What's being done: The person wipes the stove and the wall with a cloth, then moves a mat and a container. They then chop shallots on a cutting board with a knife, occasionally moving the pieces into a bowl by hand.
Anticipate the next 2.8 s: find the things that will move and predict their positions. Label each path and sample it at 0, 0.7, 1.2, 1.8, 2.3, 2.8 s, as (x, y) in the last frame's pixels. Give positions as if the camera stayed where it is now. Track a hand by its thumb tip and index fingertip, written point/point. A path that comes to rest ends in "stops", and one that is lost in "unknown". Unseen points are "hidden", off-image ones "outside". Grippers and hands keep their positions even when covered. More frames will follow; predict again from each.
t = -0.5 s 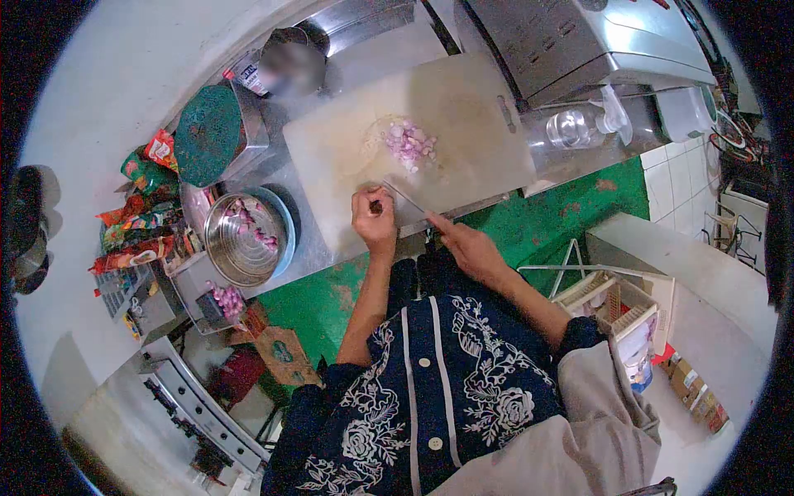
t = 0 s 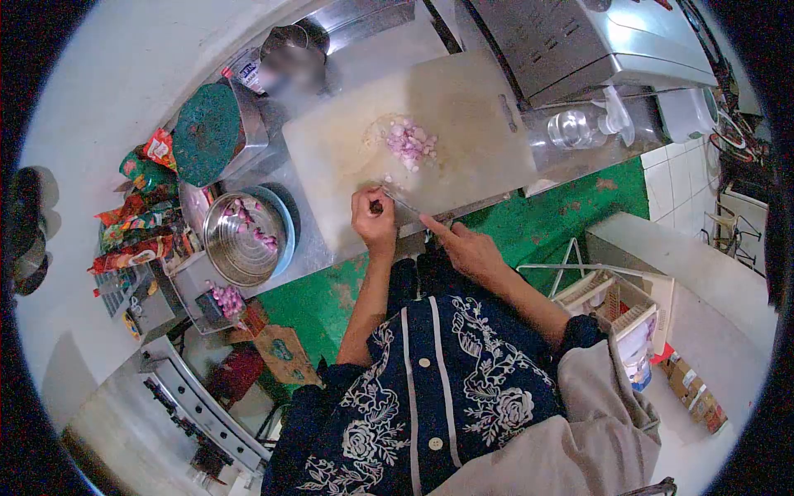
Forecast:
red-handled kitchen knife: (413, 210) (416, 206) (412, 200) (435, 190) (439, 178) (447, 173)
left hand: (383, 194)/(380, 197) (385, 192)/(381, 193) (385, 193)/(383, 195) (385, 192)/(382, 195) (396, 190)/(390, 175) (422, 200)/(455, 173)
right hand: (446, 244)/(426, 216) (445, 239)/(426, 209) (447, 234)/(425, 205) (451, 221)/(436, 192) (464, 215)/(461, 180) (470, 215)/(475, 179)

